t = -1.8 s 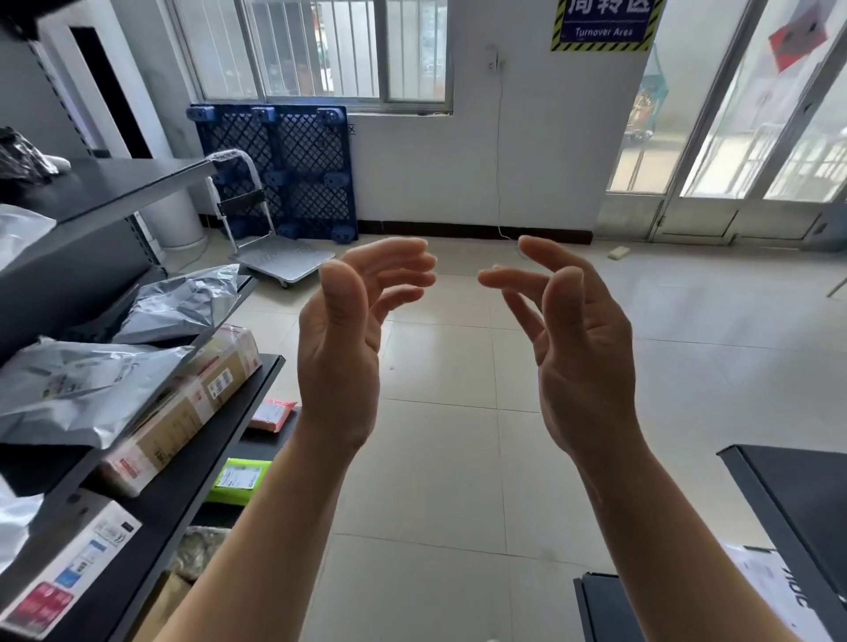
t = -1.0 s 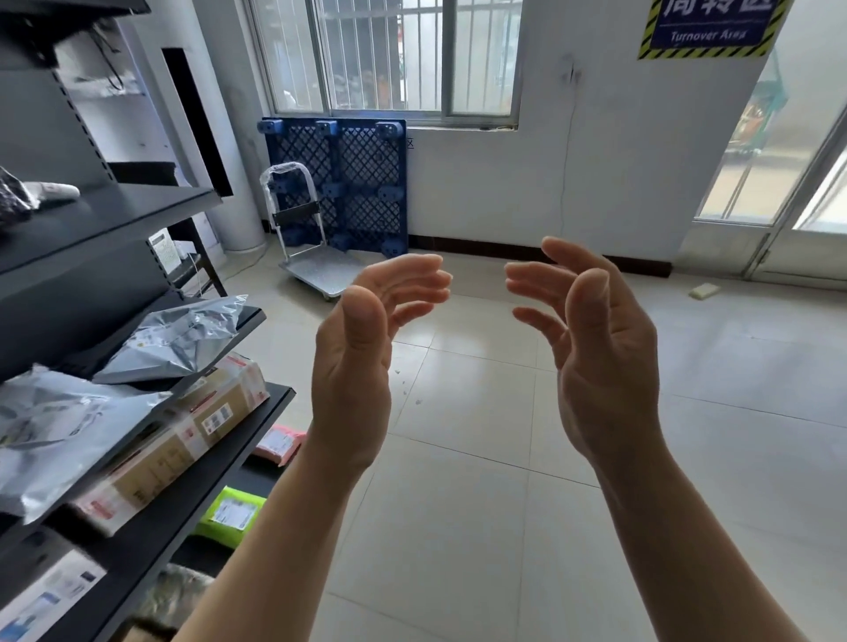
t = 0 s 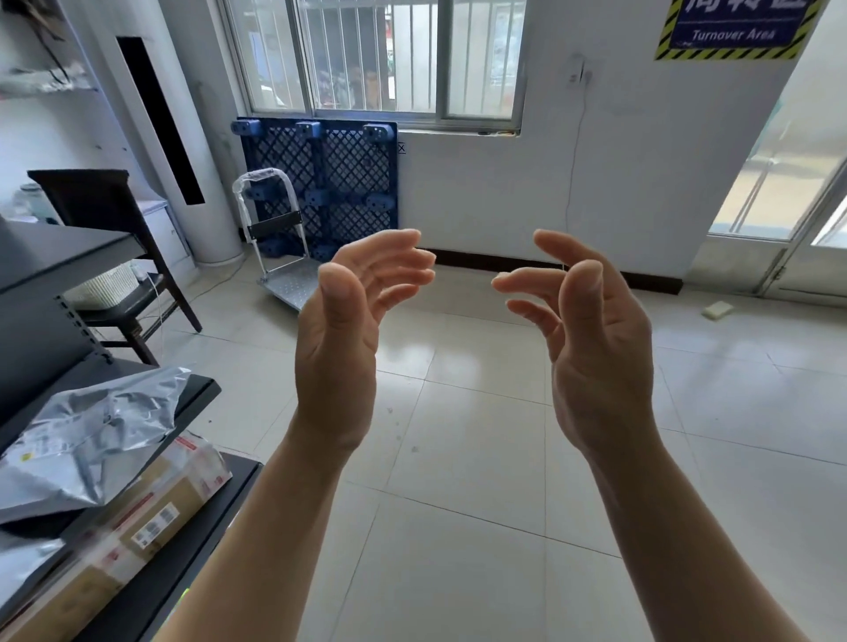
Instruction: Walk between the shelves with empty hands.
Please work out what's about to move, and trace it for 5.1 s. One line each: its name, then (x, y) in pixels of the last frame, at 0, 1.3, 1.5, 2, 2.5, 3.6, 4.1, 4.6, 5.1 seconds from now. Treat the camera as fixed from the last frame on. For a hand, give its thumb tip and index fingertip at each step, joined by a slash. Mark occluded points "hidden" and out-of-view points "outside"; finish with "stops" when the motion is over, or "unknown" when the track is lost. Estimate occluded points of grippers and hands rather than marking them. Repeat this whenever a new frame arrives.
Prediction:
left hand: (345, 259)/(420, 236) (460, 135)/(464, 143) (456, 128)/(458, 136) (408, 108)/(417, 114) (355, 100)/(365, 108) (362, 88)/(361, 95) (341, 89)/(342, 96) (293, 85)/(297, 91) (272, 88)/(275, 95)
right hand: (575, 262)/(529, 237) (537, 141)/(509, 148) (526, 134)/(500, 141) (470, 111)/(454, 117) (409, 105)/(399, 111) (393, 94)/(379, 100) (371, 96)/(360, 101) (323, 92)/(315, 97) (300, 94)/(292, 100)

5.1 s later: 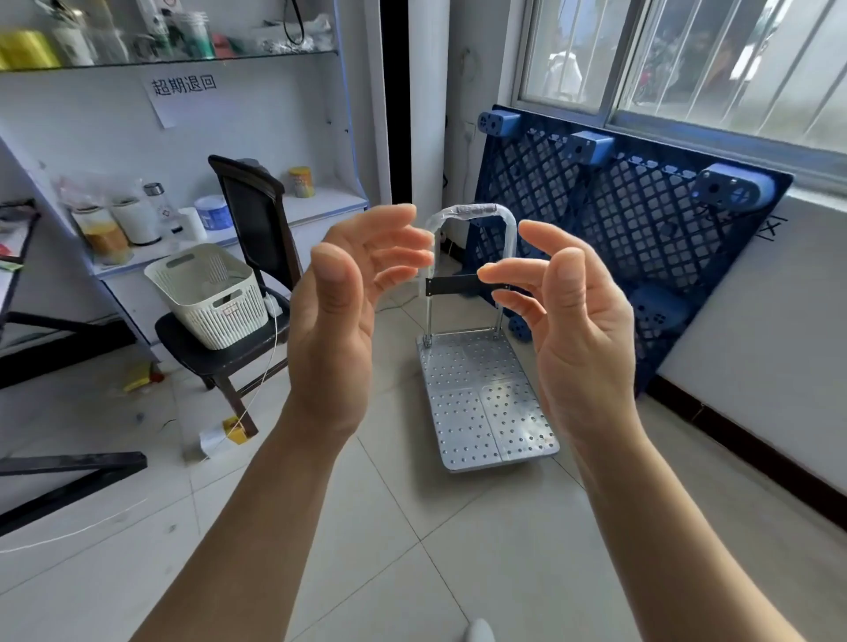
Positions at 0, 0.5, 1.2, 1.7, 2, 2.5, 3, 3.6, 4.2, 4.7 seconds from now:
left hand: (355, 237)/(421, 220) (445, 125)/(466, 136) (372, 93)/(393, 106) (295, 73)/(325, 86) (301, 76)/(327, 89) (343, 55)/(360, 67) (362, 54)/(381, 64) (334, 51)/(354, 62) (367, 51)/(386, 63) (406, 45)/(426, 57)
right hand: (556, 252)/(513, 234) (563, 146)/(527, 144) (455, 107)/(440, 114) (371, 91)/(367, 100) (366, 91)/(362, 99) (395, 70)/(389, 78) (409, 68)/(405, 74) (378, 66)/(379, 71) (402, 68)/(405, 74) (438, 61)/(444, 68)

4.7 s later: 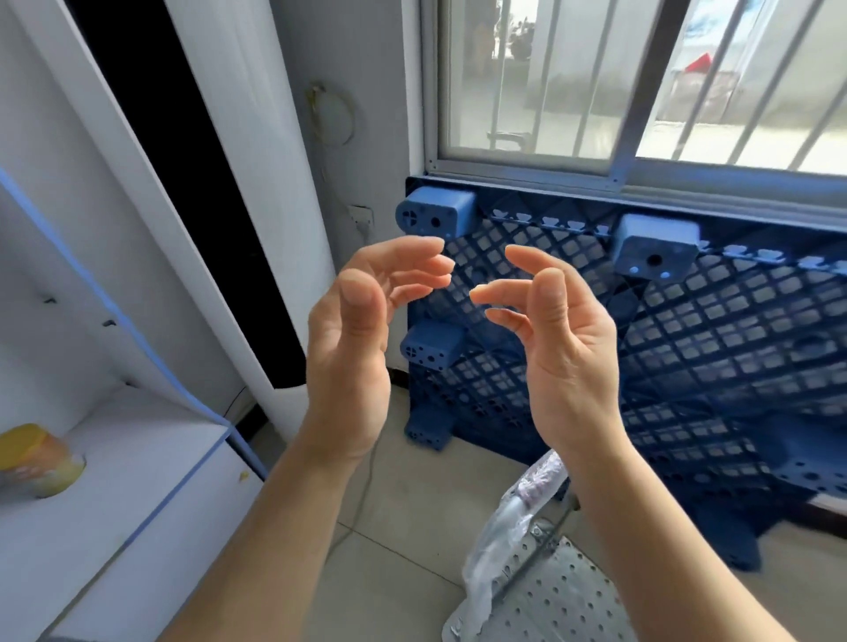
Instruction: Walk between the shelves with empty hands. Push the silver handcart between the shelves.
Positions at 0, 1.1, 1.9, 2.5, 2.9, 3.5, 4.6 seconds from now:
silver platform handcart: (545, 598) (545, 598) (545, 598) (545, 598) (545, 598) (571, 492) (614, 545)
left hand: (370, 262)/(441, 247) (327, 134)/(395, 161) (548, 156)/(603, 197) (625, 307)/(650, 328) (563, 426)/(584, 439) (567, 457)/(572, 470) (644, 521)/(650, 538)
right hand: (542, 273)/(501, 253) (413, 181)/(443, 186) (595, 210)/(630, 226) (615, 329)/(636, 340) (557, 441)/(578, 470) (541, 496)/(555, 512) (608, 585)/(629, 600)

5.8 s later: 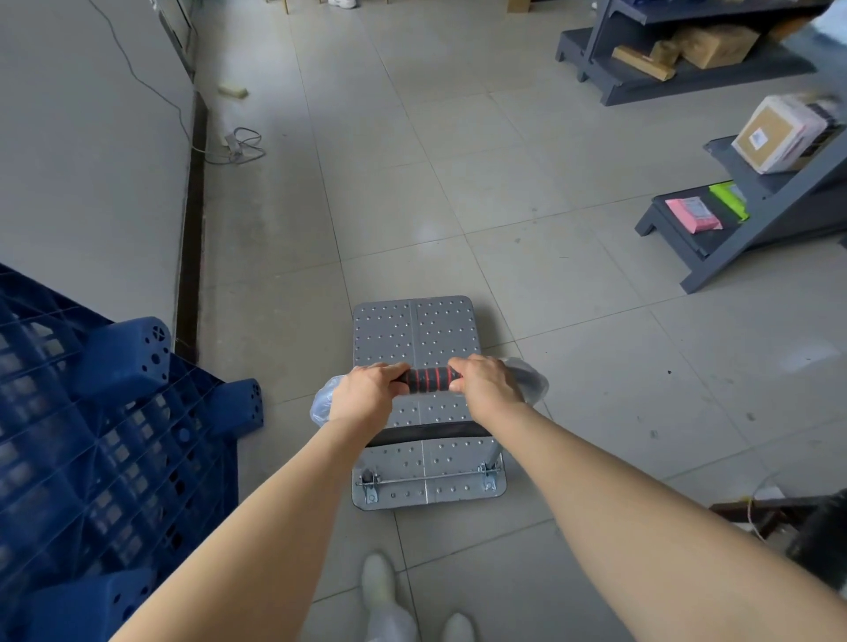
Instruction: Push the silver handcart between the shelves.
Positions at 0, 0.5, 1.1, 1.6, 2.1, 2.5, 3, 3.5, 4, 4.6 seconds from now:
silver platform handcart: (423, 398) (396, 348) (388, 297) (408, 261) (413, 233) (403, 217) (380, 196) (368, 181) (367, 162) (371, 145)
left hand: (403, 375)/(409, 369) (356, 313)/(365, 300) (351, 243)/(360, 242) (386, 206)/(393, 208) (391, 172)/(403, 172) (380, 155)/(390, 154) (344, 129)/(355, 128) (326, 108)/(338, 108) (324, 86)/(336, 86) (332, 64)/(348, 69)
right hand: (454, 379)/(456, 372) (402, 320)/(408, 317) (392, 255)/(396, 256) (426, 215)/(427, 215) (435, 183)/(435, 184) (417, 164)/(419, 167) (375, 144)/(379, 146) (350, 119)/(357, 122) (341, 97)/(348, 102) (352, 85)/(359, 85)

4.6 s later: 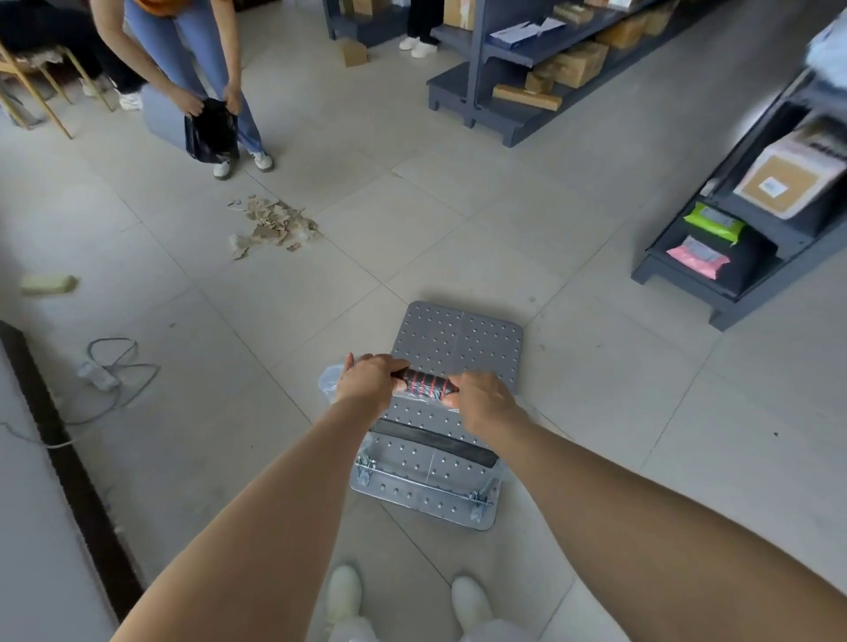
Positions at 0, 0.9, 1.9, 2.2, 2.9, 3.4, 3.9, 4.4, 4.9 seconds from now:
silver platform handcart: (439, 410) (370, 342) (404, 281) (430, 269) (458, 242) (452, 212) (450, 192) (462, 175) (490, 159)
left hand: (385, 373)/(408, 362) (341, 301)/(365, 296) (375, 245)/(390, 244) (408, 234)/(418, 236) (449, 217)/(465, 216) (449, 185)/(457, 185) (439, 163)/(451, 165) (446, 143)/(458, 148) (479, 130)/(486, 134)
right hand: (451, 405)/(450, 389) (395, 337)/(398, 325) (421, 275)/(425, 265) (456, 263)/(458, 255) (505, 243)/(501, 236) (486, 215)/(486, 208) (476, 192)/(479, 185) (483, 170)/(485, 167) (511, 155)/(512, 154)

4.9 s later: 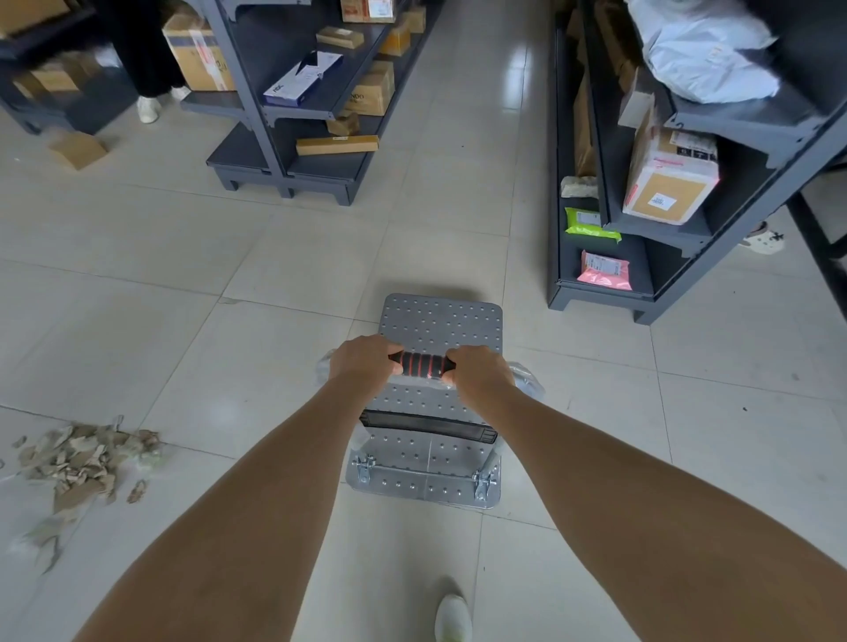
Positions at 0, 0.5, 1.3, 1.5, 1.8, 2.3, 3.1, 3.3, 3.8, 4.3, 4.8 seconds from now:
silver platform handcart: (431, 394) (443, 365) (407, 309) (400, 294) (395, 273) (405, 246) (454, 202) (458, 196) (450, 174) (435, 145) (440, 129)
left hand: (390, 358)/(399, 351) (423, 332)/(426, 321) (377, 279)/(392, 265) (358, 261)/(382, 250) (349, 236)/(377, 231) (361, 210)/(387, 207) (440, 171)/(446, 168) (443, 167)/(453, 167) (437, 141)/(441, 139) (416, 112)/(425, 114) (427, 100)/(431, 103)
right hand: (460, 378)/(455, 365) (487, 344)/(479, 336) (438, 297)/(435, 286) (426, 283)/(423, 270) (416, 261)/(415, 247) (427, 233)/(426, 220) (490, 194)/(479, 175) (497, 186)/(486, 168) (480, 167)/(471, 148) (459, 136)/(453, 125) (466, 118)/(460, 108)

